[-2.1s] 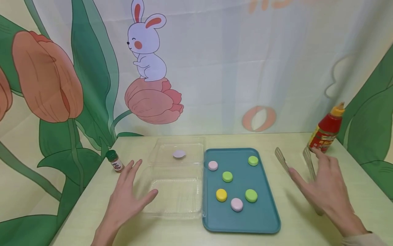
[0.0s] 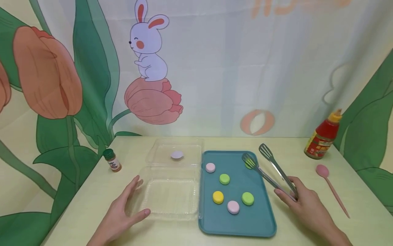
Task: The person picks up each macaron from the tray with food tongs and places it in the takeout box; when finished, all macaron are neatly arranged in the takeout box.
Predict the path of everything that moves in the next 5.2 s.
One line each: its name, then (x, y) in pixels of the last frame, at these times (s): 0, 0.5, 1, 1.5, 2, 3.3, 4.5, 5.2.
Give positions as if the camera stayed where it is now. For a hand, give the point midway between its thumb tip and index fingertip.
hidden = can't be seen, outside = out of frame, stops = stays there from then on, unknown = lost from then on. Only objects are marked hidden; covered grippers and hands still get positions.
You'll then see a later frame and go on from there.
metal food tongs: (272, 172) (266, 176) (265, 177) (263, 177) (265, 177) (235, 166) (173, 182) (173, 185)
green macaron: (250, 164) (250, 164) (250, 164) (250, 164) (251, 163) (218, 151) (158, 179) (160, 184)
right hand: (273, 179) (266, 183) (265, 184) (264, 184) (265, 187) (240, 176) (188, 189) (186, 191)

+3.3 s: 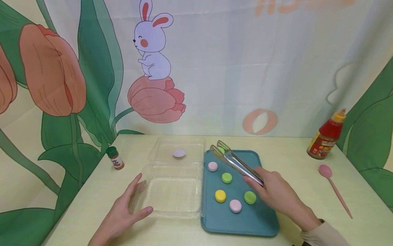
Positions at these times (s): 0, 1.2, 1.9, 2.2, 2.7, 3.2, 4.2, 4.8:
metal food tongs: (238, 165) (176, 180) (176, 184) (176, 183) (184, 172) (203, 158) (246, 159) (264, 178)
green macaron: (220, 150) (161, 177) (162, 182) stops
right hand: (242, 175) (191, 187) (188, 189) (190, 189) (200, 181) (216, 172) (253, 172) (272, 191)

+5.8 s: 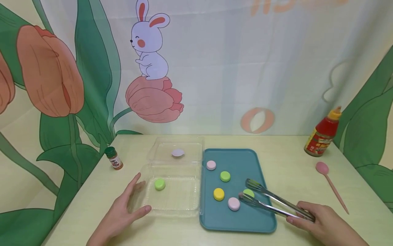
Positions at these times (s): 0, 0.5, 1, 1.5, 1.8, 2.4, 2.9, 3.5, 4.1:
metal food tongs: (277, 203) (276, 204) (274, 202) (272, 195) (266, 189) (249, 178) (223, 172) (201, 177) (198, 180)
green macaron: (248, 195) (248, 193) (247, 190) (246, 184) (240, 179) (223, 169) (198, 166) (177, 176) (175, 180)
right hand: (280, 209) (280, 211) (278, 210) (277, 204) (274, 198) (259, 186) (234, 180) (212, 181) (206, 182)

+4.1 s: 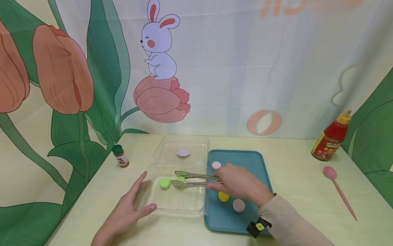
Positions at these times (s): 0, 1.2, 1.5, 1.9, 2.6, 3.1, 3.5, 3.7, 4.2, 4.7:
metal food tongs: (203, 180) (206, 164) (221, 154) (242, 151) (258, 177) (266, 199) (268, 213) stops
right hand: (212, 182) (221, 174) (234, 168) (252, 168) (267, 191) (273, 210) (277, 221) stops

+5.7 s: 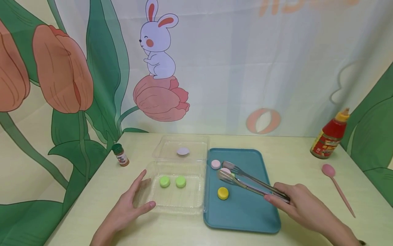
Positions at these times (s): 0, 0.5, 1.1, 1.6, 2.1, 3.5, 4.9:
metal food tongs: (254, 183) (228, 177) (217, 176) (213, 177) (211, 176) (232, 161) (254, 184)
pink macaron: (225, 173) (203, 171) (194, 176) (193, 177) (192, 179) stops
right hand: (265, 194) (241, 185) (228, 180) (222, 178) (219, 179) (243, 174) (258, 192)

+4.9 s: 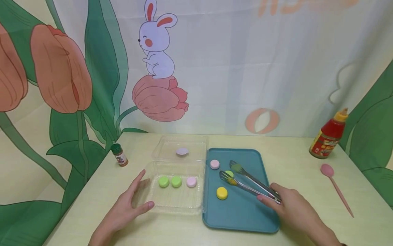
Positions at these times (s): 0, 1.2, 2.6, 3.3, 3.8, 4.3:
metal food tongs: (253, 184) (252, 184) (190, 192) (181, 198) (181, 198) (184, 192)
green macaron: (228, 176) (229, 172) (166, 186) (159, 197) stops
right hand: (257, 192) (256, 194) (205, 197) (194, 200) (194, 200) (199, 197)

